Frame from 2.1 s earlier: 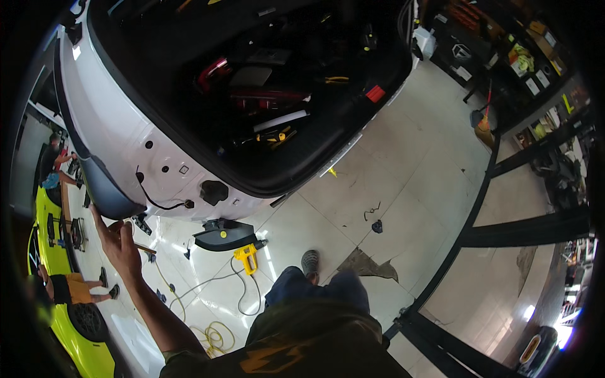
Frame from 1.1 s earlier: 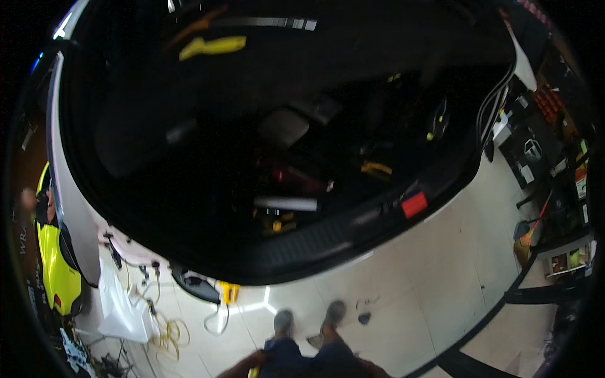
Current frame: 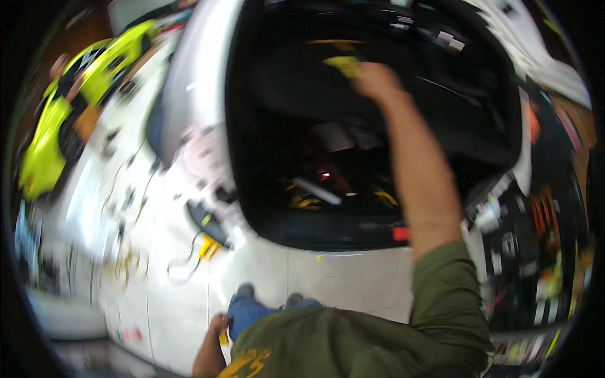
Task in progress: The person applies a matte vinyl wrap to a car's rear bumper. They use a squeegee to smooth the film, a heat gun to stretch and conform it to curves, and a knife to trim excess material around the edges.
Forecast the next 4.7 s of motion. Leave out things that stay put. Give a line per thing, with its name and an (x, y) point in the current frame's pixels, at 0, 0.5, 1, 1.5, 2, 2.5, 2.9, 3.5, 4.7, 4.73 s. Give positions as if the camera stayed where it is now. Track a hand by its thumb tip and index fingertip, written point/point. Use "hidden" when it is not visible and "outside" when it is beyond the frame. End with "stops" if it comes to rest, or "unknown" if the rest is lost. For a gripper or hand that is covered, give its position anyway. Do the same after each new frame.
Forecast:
yellow plastic scraper: (348, 67) (443, 58) (219, 286) (193, 265) (169, 229) (160, 189) (175, 136) (170, 99) (197, 67) (197, 68)
yellow utility knife: (224, 337) (231, 363) (169, 336) (119, 317) (114, 283) (102, 182) (116, 166) (139, 108) (195, 68) (197, 67)
left hand: (232, 318)/(229, 321) (230, 345)/(229, 346) (166, 317)/(168, 313) (120, 300)/(121, 299) (120, 271)/(123, 273) (108, 174)/(110, 174) (124, 159)/(125, 161) (148, 104)/(149, 105) (206, 65)/(208, 68) (203, 67)/(206, 70)
right hand: (357, 87)/(359, 84) (436, 71)/(435, 64) (222, 293)/(223, 291) (191, 267)/(192, 269) (169, 219)/(173, 220) (154, 189)/(163, 188) (174, 136)/(175, 140) (176, 97)/(178, 101) (213, 52)/(217, 55) (211, 54)/(216, 56)

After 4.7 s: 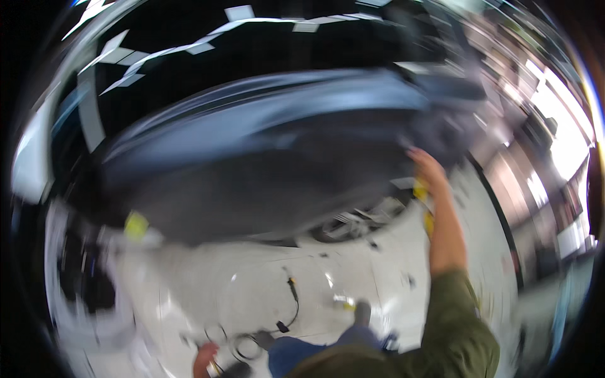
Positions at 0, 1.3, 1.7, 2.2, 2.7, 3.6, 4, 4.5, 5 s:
yellow plastic scraper: (420, 189) hidden hidden hidden (436, 280) (452, 260) hidden hidden hidden
yellow utility knife: (216, 367) hidden hidden hidden hidden outside outside hidden hidden
car door covered in matte vinyl: (265, 170) (212, 255) (218, 298) (229, 326) (223, 301) (245, 172) stops
left hand: (217, 350)/(219, 345) (349, 354)/(328, 343) outside (381, 374)/(363, 376) (371, 345)/(345, 343) (377, 368)/(373, 372) outside outside (421, 366)/(416, 361)
right hand: (411, 157)/(409, 152) (438, 280)/(416, 279) (441, 288)/(415, 300) (437, 292)/(414, 301) (441, 282)/(418, 280) (428, 243)/(424, 240) (431, 329)/(423, 327) (430, 354)/(428, 353) (448, 359)/(446, 359)

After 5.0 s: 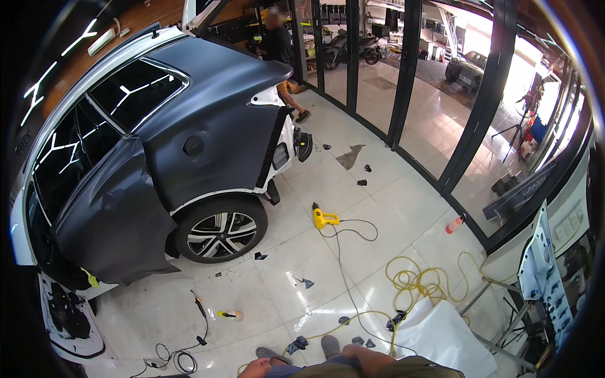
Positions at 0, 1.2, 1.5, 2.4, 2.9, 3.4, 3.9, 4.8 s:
yellow plastic scraper: hidden (192, 358) (115, 338) hidden hidden hidden hidden hidden
yellow utility knife: hidden outside outside (125, 365) (89, 305) (73, 259) (81, 272) (96, 295)
yellow-green microfiber cloth: hidden (70, 245) (70, 245) (70, 245) (70, 245) (73, 242) (56, 238) (64, 270)
left hand: (272, 365)/(272, 358) outside outside (121, 352)/(123, 350) (76, 275)/(76, 272) (77, 254)/(78, 250) (59, 256)/(61, 254) (97, 284)/(97, 282)
right hand: (343, 355)/(345, 353) (193, 361)/(192, 358) (114, 341)/(115, 342) (62, 296)/(63, 293) (69, 285)/(70, 283) (62, 268)/(64, 265) (60, 250)/(66, 247) (64, 281)/(67, 280)

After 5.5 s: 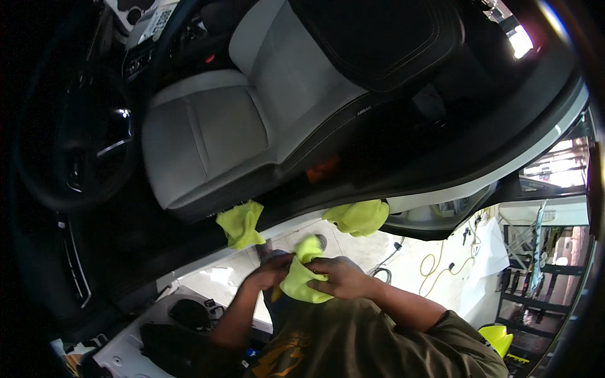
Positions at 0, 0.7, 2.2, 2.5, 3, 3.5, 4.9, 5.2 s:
yellow plastic scraper: hidden hidden hidden hidden (459, 297) (492, 259) hidden hidden
yellow utility knife: (275, 294) hidden hidden (425, 209) (466, 258) hidden (458, 316) (447, 330)
yellow-green microfiber cloth: (306, 274) (217, 141) hidden hidden hidden hidden hidden hidden
left hand: (294, 270)/(298, 257) (216, 180)/(221, 164) (407, 235)/(399, 230) (427, 224)/(422, 221) (468, 262)/(464, 261) (495, 256)/(494, 257) (462, 304)/(457, 300) (451, 318)/(446, 313)
right hand: (314, 284)/(309, 269) (329, 276)/(327, 268) (399, 294)/(390, 296) (425, 296)/(418, 297) (460, 295)/(458, 293) (494, 264)/(491, 261) (485, 295)/(482, 294) (481, 301)/(477, 298)

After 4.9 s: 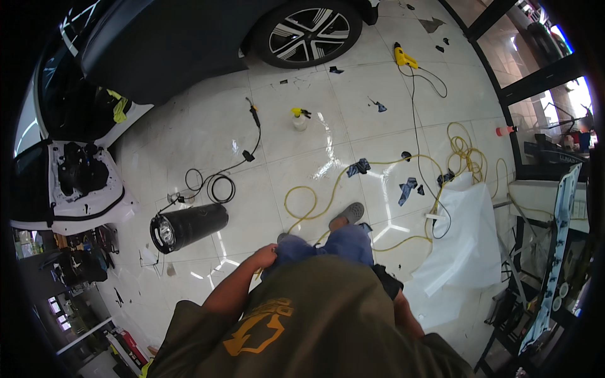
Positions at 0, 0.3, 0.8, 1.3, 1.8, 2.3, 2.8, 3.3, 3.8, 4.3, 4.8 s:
yellow utility knife: (259, 272) (226, 277) hidden hidden hidden hidden hidden hidden hidden (240, 310) hidden
left hand: (274, 255)/(276, 246) (238, 261)/(239, 250) (225, 276)/(227, 264) (212, 255)/(217, 244) (248, 253)/(260, 242) (222, 273)/(226, 262) (241, 282)/(241, 277) (244, 304)/(243, 300) (260, 312)/(258, 307) (243, 289)/(247, 289) (260, 293)/(265, 292)
right hand: (378, 289)/(375, 284) (356, 294)/(354, 282) (344, 291)/(338, 289) (335, 300)/(336, 298) (332, 290)/(330, 288) (345, 309)/(345, 301) (340, 265)/(344, 260) (352, 239)/(352, 239) (351, 242)/(348, 250) (368, 257)/(370, 256) (395, 258)/(392, 257)

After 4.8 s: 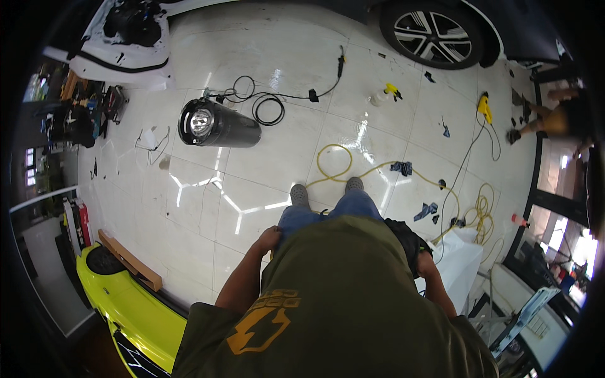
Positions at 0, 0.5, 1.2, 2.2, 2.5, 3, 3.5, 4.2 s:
yellow utility knife: hidden hidden hidden (290, 282) (285, 280) (281, 251) (228, 235) (217, 189)
black pressure sprayer tank: (219, 125) (219, 125) (219, 125) (219, 125) (219, 125) (219, 125) (216, 126) (241, 123)
left hand: (281, 234)/(284, 234) (282, 226)/(281, 230) (285, 222)/(286, 223) (301, 253)/(294, 255) (294, 250)/(289, 256) (268, 225)/(275, 229) (220, 216)/(225, 217) (213, 182)/(215, 181)
right hand: (412, 262)/(410, 260) (417, 244)/(418, 243) (412, 203)/(414, 196) (360, 222)/(370, 219) (363, 222)/(370, 220) (336, 164)/(339, 161) (234, 107)/(243, 108) (256, 101)/(265, 101)

